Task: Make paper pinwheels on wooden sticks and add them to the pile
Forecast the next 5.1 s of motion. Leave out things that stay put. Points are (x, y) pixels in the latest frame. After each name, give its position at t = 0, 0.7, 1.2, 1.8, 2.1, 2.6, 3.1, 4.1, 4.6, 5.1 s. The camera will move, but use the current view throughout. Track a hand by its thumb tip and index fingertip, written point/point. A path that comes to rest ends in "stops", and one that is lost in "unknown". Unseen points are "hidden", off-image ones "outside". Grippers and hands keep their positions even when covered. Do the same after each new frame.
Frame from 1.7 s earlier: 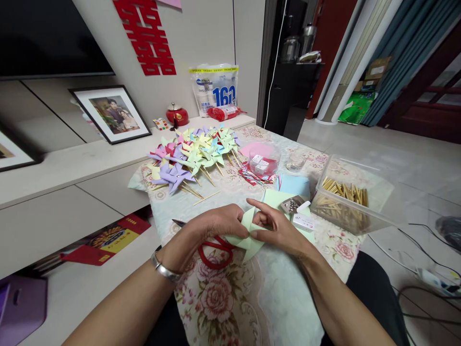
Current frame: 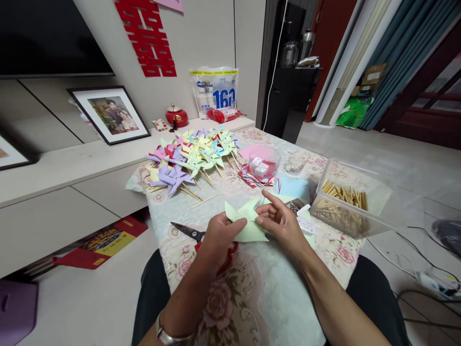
light green paper pinwheel: (248, 221) (240, 217) (241, 223) (244, 225) (245, 224) (246, 226) (243, 226) (247, 198) stops
left hand: (252, 220)/(252, 216) (244, 218)/(243, 217) (249, 223)/(247, 222) (251, 226)/(249, 224) (252, 226)/(250, 225) (251, 229)/(249, 227) (252, 226)/(250, 226) (253, 197)/(251, 198) (257, 200)/(254, 198) (253, 201)/(253, 198)
right hand: (256, 219)/(261, 190) (251, 229)/(245, 231) (251, 230)/(252, 235) (255, 227)/(256, 233) (256, 228)/(256, 233) (256, 229)/(256, 235) (256, 226)/(257, 234) (280, 207)/(276, 211) (293, 206)/(293, 212) (289, 205)/(289, 208)

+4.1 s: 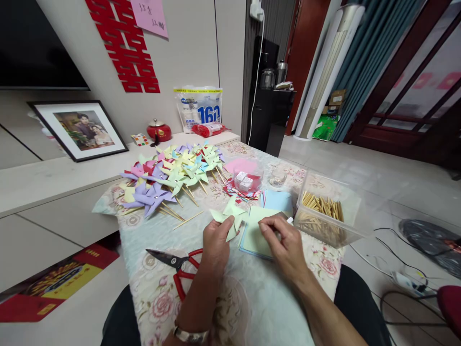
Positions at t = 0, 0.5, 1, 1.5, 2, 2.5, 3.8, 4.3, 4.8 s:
light green paper pinwheel: (232, 216) (236, 217) (233, 218) (231, 218) (233, 216) (223, 216) (223, 215) (227, 216) (227, 217)
small metal pin: hidden hidden hidden hidden (267, 201) (230, 215) (233, 213) (232, 217) hidden
left hand: (237, 215)/(235, 215) (242, 218)/(239, 215) (238, 219)/(238, 216) (237, 218)/(237, 216) (238, 218)/(237, 215) (228, 215)/(227, 216) (229, 216)/(227, 214) (232, 217)/(231, 212) (235, 217)/(233, 214)
right hand: (264, 224)/(261, 229) (278, 221)/(278, 227) (274, 219)/(274, 222) (275, 216)/(273, 217) (271, 203)/(267, 205) (231, 216)/(232, 219) (236, 214)/(237, 215) (235, 215)/(235, 221) (233, 216)/(234, 222)

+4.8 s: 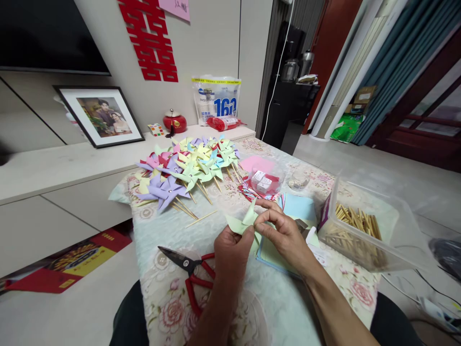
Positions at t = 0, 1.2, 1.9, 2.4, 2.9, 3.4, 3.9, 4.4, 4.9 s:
light green paper pinwheel: (248, 224) (250, 225) (248, 225) (250, 224) (250, 224) (250, 225) (251, 225) (251, 228) (249, 234)
thin wooden stick: (200, 219) (200, 219) (200, 219) (200, 219) (200, 219) (200, 219) (200, 219) (200, 219) (210, 215)
left hand: (257, 225)/(254, 220) (257, 227)/(255, 223) (256, 225)/(254, 219) (258, 225)/(254, 220) (257, 225)/(252, 219) (256, 225)/(251, 219) (257, 226)/(252, 219) (260, 228)/(255, 221) (260, 235)/(259, 227)
right hand: (256, 223)/(256, 230) (259, 224)/(261, 232) (255, 225)/(257, 225) (254, 225)/(256, 201) (253, 226)/(254, 206) (254, 226)/(254, 209) (255, 224)/(254, 209) (256, 225)/(257, 223) (253, 234)/(259, 238)

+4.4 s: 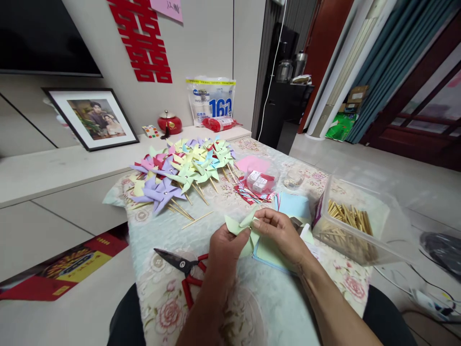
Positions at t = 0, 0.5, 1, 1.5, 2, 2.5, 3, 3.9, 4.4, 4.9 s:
light green paper pinwheel: (246, 228) (244, 233) (269, 225) (250, 249) (276, 239) (267, 231) (271, 233) stops
thin wooden stick: (196, 221) (206, 217) (216, 212) (226, 208) (246, 228) (251, 229) (259, 221) (263, 222) stops
left hand: (254, 227)/(250, 220) (254, 234)/(253, 226) (201, 221)/(208, 220) (225, 210)/(227, 209) (250, 215)/(247, 210) (254, 218)/(254, 215) (257, 222)/(263, 219) (258, 228)/(268, 221) stops
right hand: (250, 224)/(251, 222) (247, 234)/(254, 237) (273, 221)/(267, 219) (255, 249)/(248, 241) (273, 242)/(271, 243) (271, 225)/(267, 229) (276, 222)/(268, 227) stops

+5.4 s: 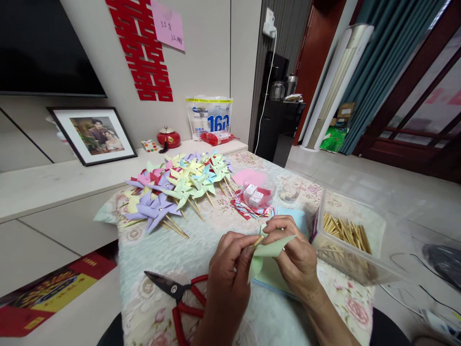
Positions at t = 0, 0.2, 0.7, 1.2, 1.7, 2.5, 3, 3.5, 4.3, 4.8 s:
light green paper pinwheel: (269, 250) (267, 250) (267, 251) (268, 250) (269, 251) (269, 251) (269, 254) (271, 253) (277, 260) (260, 245)
thin wooden stick: (257, 242) (257, 242) (257, 241) (257, 241) (258, 242) (258, 241) (259, 243) (258, 246) (266, 252) hidden
left hand: (253, 247)/(262, 239) (253, 247)/(262, 239) (252, 247)/(261, 239) (252, 249)/(262, 242) (252, 250)/(261, 241) (251, 248)/(260, 241) (247, 258)/(262, 246) (250, 257)/(261, 252) (256, 263)/(267, 256) (256, 260)/(263, 245)
right hand: (271, 240)/(264, 246) (271, 240)/(264, 246) (271, 240)/(262, 246) (270, 241)/(263, 248) (270, 242)/(264, 249) (270, 241)/(263, 249) (273, 244)/(264, 249) (273, 246)/(262, 243) (281, 250)/(269, 249) (270, 238)/(267, 240)

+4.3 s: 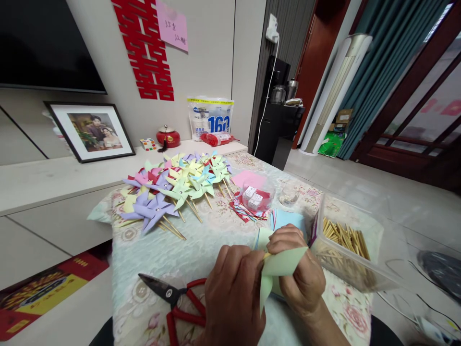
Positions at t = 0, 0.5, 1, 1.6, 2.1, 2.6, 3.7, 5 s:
light green paper pinwheel: (277, 265) (259, 249) (257, 246) (251, 244) (248, 244) (248, 245) (247, 246) (238, 227)
thin wooden stick: (266, 257) hidden hidden hidden hidden hidden hidden (238, 249)
small metal pin: hidden hidden hidden (251, 244) (249, 244) (251, 247) hidden (239, 226)
left hand: (255, 268)/(267, 261) (255, 264)/(263, 249) (252, 254)/(252, 258) (252, 249)/(248, 247) (252, 249)/(246, 256) (253, 250)/(246, 259) (244, 250)/(244, 251) (247, 250)/(242, 240)
right hand: (281, 255)/(269, 253) (269, 242)/(267, 245) (259, 248)/(262, 254) (261, 247)/(258, 231) (266, 243)/(255, 236) (265, 242)/(252, 236) (259, 244)/(256, 237) (262, 238)/(260, 231)

